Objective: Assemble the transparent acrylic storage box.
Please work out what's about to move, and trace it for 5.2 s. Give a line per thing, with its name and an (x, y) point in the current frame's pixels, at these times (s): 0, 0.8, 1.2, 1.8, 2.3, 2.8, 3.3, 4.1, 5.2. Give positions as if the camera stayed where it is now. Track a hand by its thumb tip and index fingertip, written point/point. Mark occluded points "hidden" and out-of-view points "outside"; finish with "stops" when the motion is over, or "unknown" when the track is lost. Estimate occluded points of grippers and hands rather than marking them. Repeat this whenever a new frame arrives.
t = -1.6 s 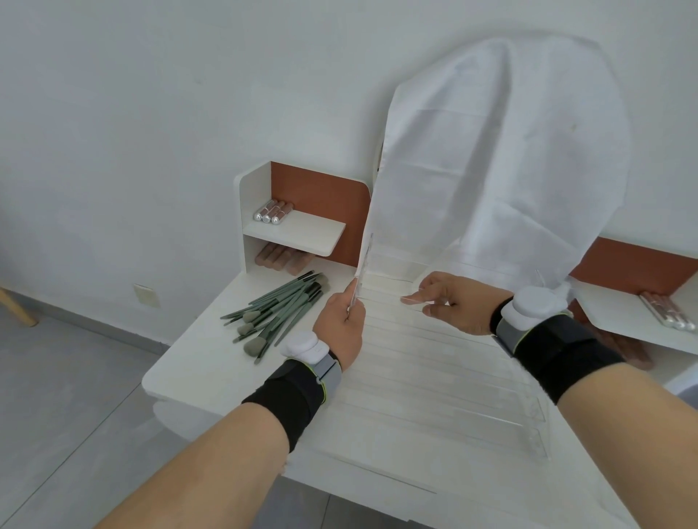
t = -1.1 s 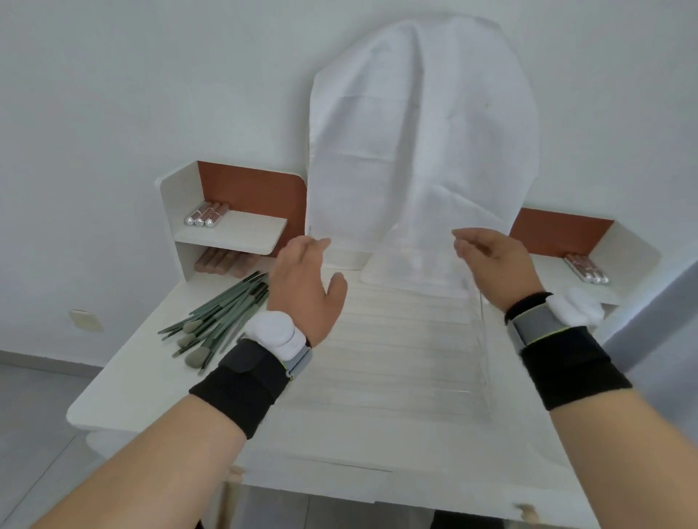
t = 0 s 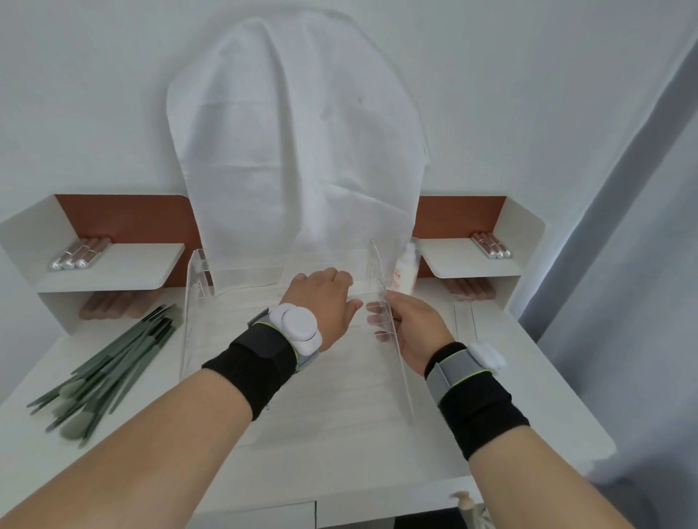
left hand: (357, 294)/(348, 277) (355, 295)/(346, 281) (355, 301)/(362, 268) (262, 277)/(241, 239) (302, 363)/(303, 332) (285, 366)/(284, 324) (198, 328)/(206, 356) (196, 328)/(206, 329) (190, 338)/(198, 367)
right hand: (384, 294)/(373, 298) (385, 297)/(372, 292) (385, 298)/(371, 293) (382, 294)/(374, 295) (381, 316)/(379, 320) (384, 314)/(378, 321) (386, 319)/(378, 319) (382, 316)/(377, 316) (379, 328)/(379, 324)

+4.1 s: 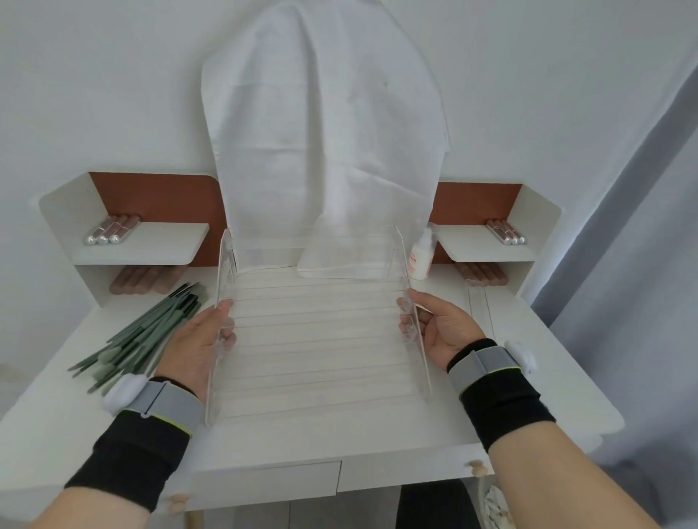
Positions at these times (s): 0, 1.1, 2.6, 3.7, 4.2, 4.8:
clear acrylic divider strip: (480, 311) (480, 311) (480, 311) hidden (484, 314) (418, 277)
left hand: (230, 300)/(238, 302) (224, 309)/(231, 336) (237, 265)/(249, 286) (243, 285)/(211, 297) (276, 302)/(248, 268) (282, 299)/(262, 267)
right hand: (404, 293)/(398, 295) (403, 304)/(400, 302) (404, 269)/(397, 277) (446, 298)/(459, 296) (476, 346)/(476, 314) (441, 290)/(437, 260)

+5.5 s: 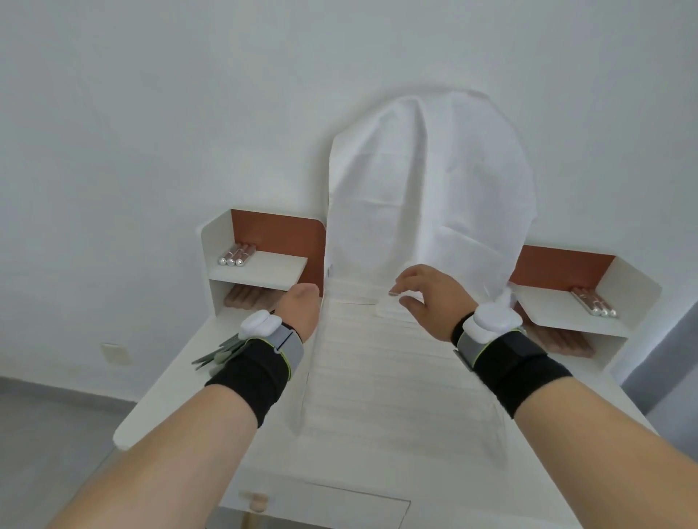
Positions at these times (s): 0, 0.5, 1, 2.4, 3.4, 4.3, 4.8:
left hand: (316, 295)/(322, 293) (323, 272)/(332, 285) (327, 290)/(333, 293) (332, 283)/(334, 289) (323, 302)/(328, 320) (331, 332)/(336, 335) (331, 346)/(329, 330)
right hand: (405, 298)/(391, 296) (412, 296)/(403, 300) (404, 298)/(394, 301) (483, 304)/(476, 316) (490, 328)/(478, 342) (479, 351)/(473, 355) (482, 351)/(477, 355)

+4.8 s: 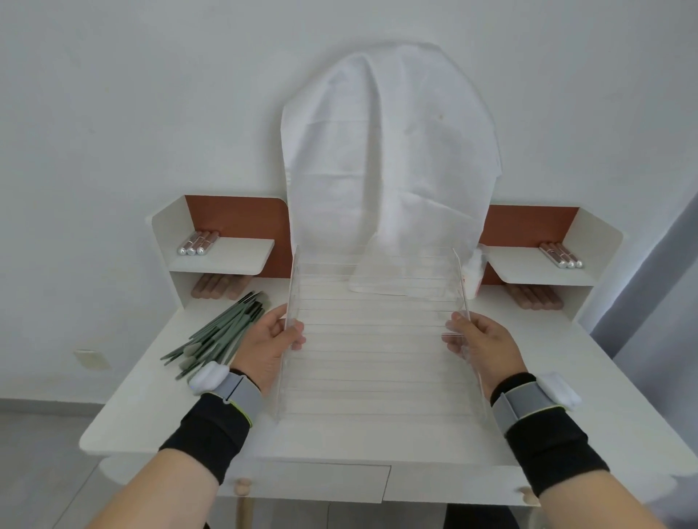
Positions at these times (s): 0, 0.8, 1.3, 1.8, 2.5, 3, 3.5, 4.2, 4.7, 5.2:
left hand: (302, 325)/(300, 309) (299, 334)/(300, 310) (291, 334)/(301, 313) (292, 335)/(300, 315) (301, 332)/(306, 315) (299, 329)/(306, 313) (307, 336)/(308, 314) (304, 337)/(308, 314) (308, 338)/(308, 316) (299, 334)/(305, 318)
right hand: (452, 314)/(448, 318) (332, 318)/(331, 305) (318, 316)/(309, 311) (318, 321)/(302, 313) (325, 325)/(306, 314) (322, 329)/(302, 322) (323, 326)/(305, 320) (325, 325)/(306, 321) (327, 316)/(310, 312) (327, 326)/(310, 319)

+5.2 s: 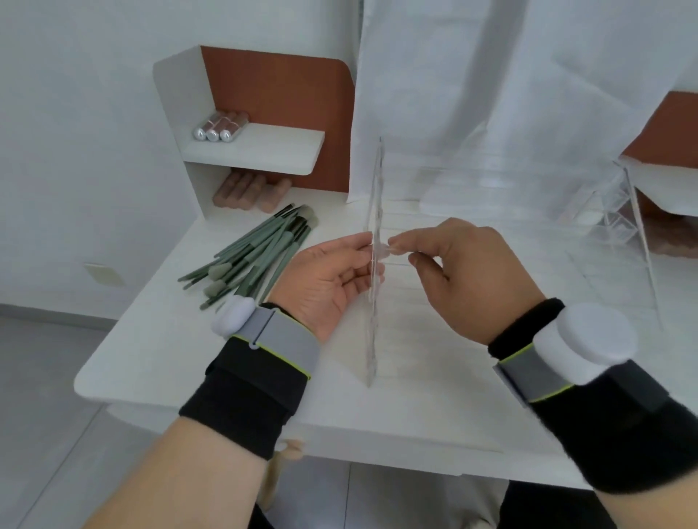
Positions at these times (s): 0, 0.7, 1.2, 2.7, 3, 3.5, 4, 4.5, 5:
clear acrylic storage box: (507, 267) (512, 268) (515, 267) (515, 268) (515, 266) (517, 268) (517, 266) (512, 270) (526, 266)
left hand: (378, 262)/(377, 241) (377, 249)/(380, 238) (382, 261)/(380, 237) (388, 277)/(384, 236) (390, 276)/(388, 240) (389, 274)/(391, 240) (390, 282)/(391, 238) (395, 284)/(392, 242) (450, 319)/(369, 244)
right hand: (418, 253)/(391, 242) (422, 256)/(394, 245) (420, 255)/(389, 246) (418, 251)/(410, 250) (422, 250)/(404, 255) (427, 250)/(405, 254) (424, 250)/(407, 251) (493, 258)/(494, 226) (609, 331)/(648, 271)

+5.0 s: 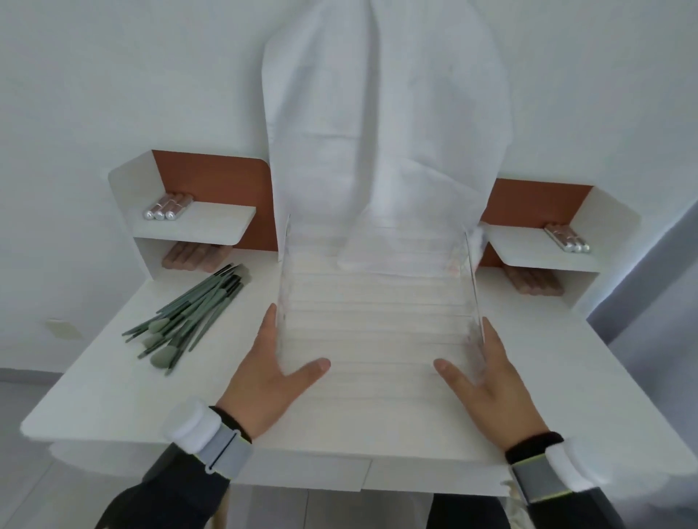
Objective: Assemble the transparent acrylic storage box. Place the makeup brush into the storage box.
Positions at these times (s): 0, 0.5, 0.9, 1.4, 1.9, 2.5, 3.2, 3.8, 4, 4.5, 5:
clear acrylic storage box: (380, 314) (380, 300) (380, 300) (375, 307) stops
green makeup brush: hidden hidden hidden hidden hidden (193, 337) (303, 262) (349, 294) (341, 306) (341, 309) (333, 317)
left hand: (323, 357)/(275, 301) (321, 362)/(274, 286) (334, 386)/(275, 284) (270, 346)/(238, 296) (137, 342)/(156, 329) (130, 320)/(146, 309) (242, 260)/(252, 262) (286, 306)/(284, 288) (284, 309)/(286, 296) (285, 319)/(290, 310) (290, 326)/(285, 302)
right hand: (439, 360)/(477, 313) (429, 378)/(485, 305) (432, 364)/(486, 303) (446, 331)/(473, 299) (206, 327)/(192, 328) (193, 335)/(175, 339) (276, 276)/(262, 253) (371, 299)/(365, 288) (367, 306)/(356, 299) (367, 308)/(354, 304) (364, 313)/(351, 313)

